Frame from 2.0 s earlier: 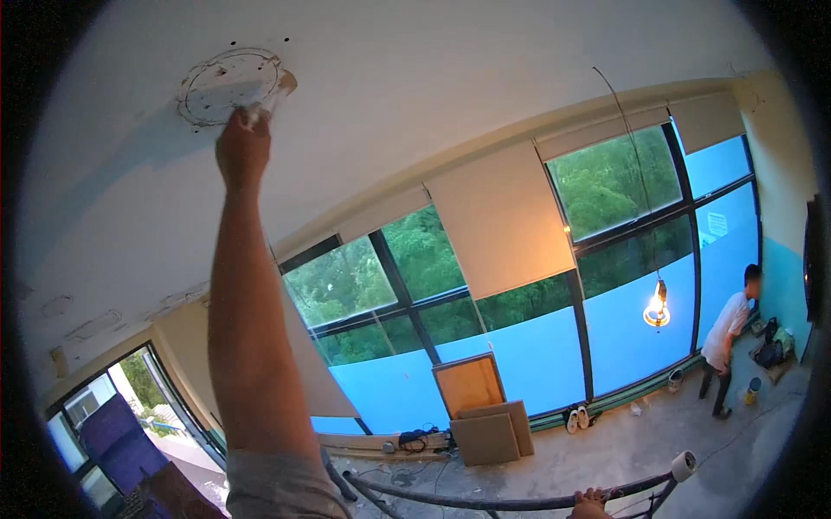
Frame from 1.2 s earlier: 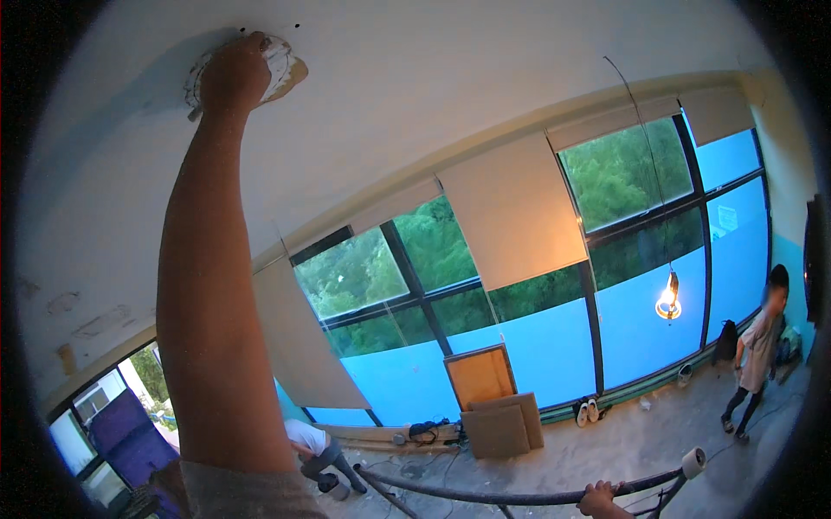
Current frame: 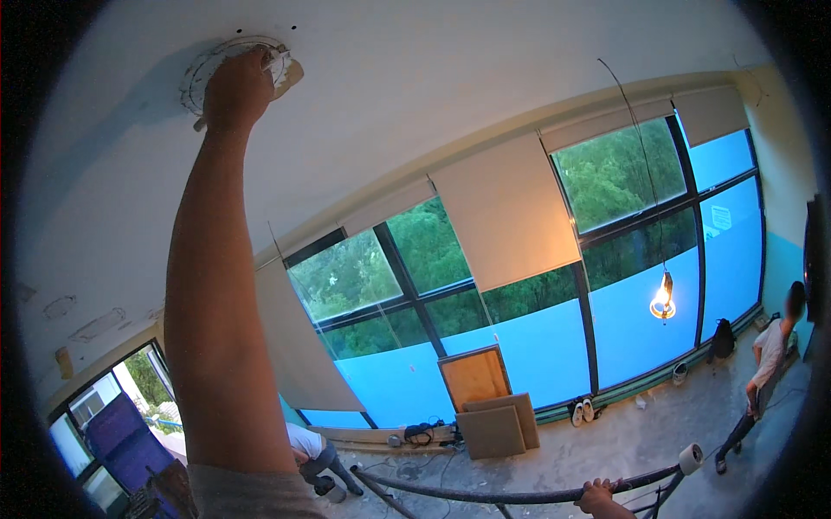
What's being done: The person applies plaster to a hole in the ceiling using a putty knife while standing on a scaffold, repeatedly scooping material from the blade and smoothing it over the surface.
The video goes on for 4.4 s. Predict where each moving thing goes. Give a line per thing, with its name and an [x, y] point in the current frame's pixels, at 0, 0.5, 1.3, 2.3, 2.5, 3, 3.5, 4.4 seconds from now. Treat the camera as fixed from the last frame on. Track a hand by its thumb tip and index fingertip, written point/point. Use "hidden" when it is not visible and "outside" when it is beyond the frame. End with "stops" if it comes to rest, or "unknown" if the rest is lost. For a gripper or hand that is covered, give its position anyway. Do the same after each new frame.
wide metal putty knife: [273, 70] [383, 317] hidden hidden outside [369, 472] [288, 111] [202, 255]
left hand: [257, 65]/[256, 60] [371, 317]/[366, 319] outside outside outside [381, 470]/[361, 465] outside outside
right hand: [574, 504]/[588, 488] [537, 362]/[547, 355] [305, 42]/[329, 39] [322, 162]/[330, 138] [314, 307]/[318, 282] [385, 481]/[368, 469] [295, 121]/[302, 114] [231, 210]/[233, 226]

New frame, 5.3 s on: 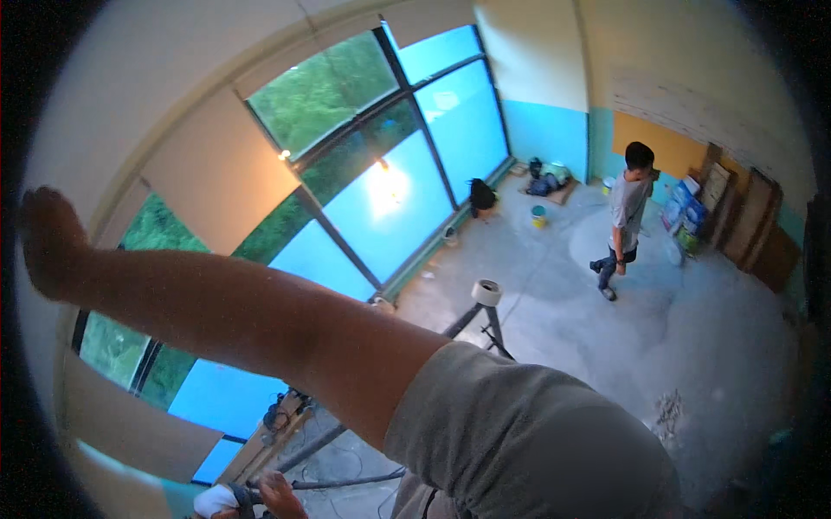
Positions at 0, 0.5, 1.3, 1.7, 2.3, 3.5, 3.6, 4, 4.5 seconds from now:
wide metal putty knife: hidden hidden [252, 363] [125, 377] hidden hidden hidden hidden hidden
left hand: [275, 478]/[270, 479] [221, 393]/[217, 377] [330, 444]/[319, 440] outside outside unknown

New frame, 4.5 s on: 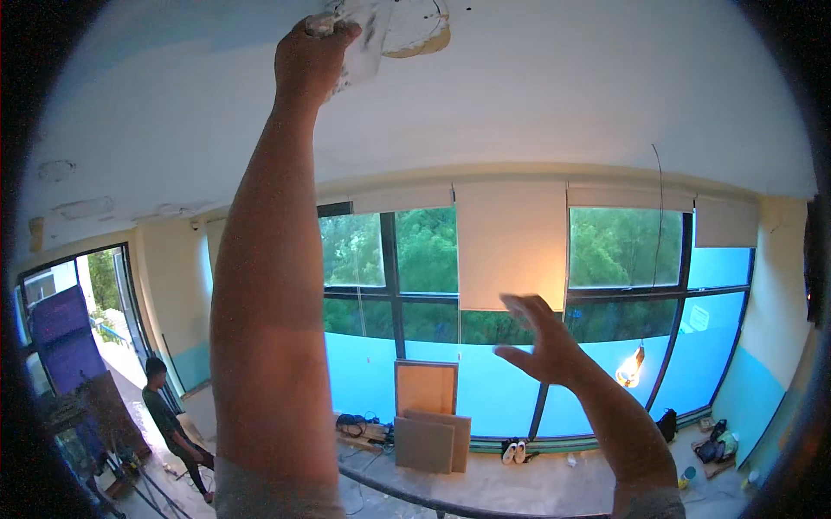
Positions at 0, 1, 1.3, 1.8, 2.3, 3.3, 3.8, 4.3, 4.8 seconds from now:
wide metal putty knife: [357, 42] [353, 16] [358, 23] [368, 1] [361, 17] [365, 14] outside [356, 20] [368, 36]
left hand: [359, 30]/[337, 29] [354, 3]/[330, 2] outside/[336, 5] outside [361, 6]/outside outside outside outside [368, 8]/[345, 17]
right hand: [502, 350]/[509, 298] [677, 447]/[696, 424] [675, 440]/[693, 418] [669, 440]/[683, 423] [671, 434]/[682, 419] [667, 429]/[674, 418] [663, 423]/[670, 413] stops

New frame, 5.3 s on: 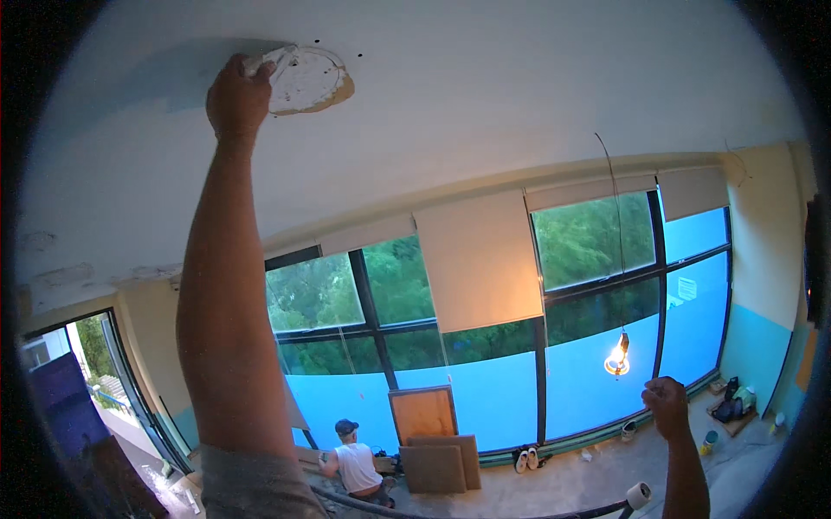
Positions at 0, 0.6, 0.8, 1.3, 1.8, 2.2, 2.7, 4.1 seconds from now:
wide metal putty knife: [274, 65] [274, 82] [268, 69] [276, 69] [261, 76] [373, 420] hidden [265, 281]
left hand: [271, 62]/[248, 65] [270, 64]/[253, 60] [262, 61]/[242, 53] [269, 64]/[246, 65] [269, 80]/[246, 79] [373, 417]/[354, 419] outside [266, 290]/[254, 288]
right hand: [647, 395]/[649, 391] [607, 371]/[611, 358] [648, 378]/[652, 369] [689, 347]/[690, 346] [509, 221]/[529, 222] [347, 88]/[359, 94] [314, 43]/[344, 41] [499, 413]/[504, 399]

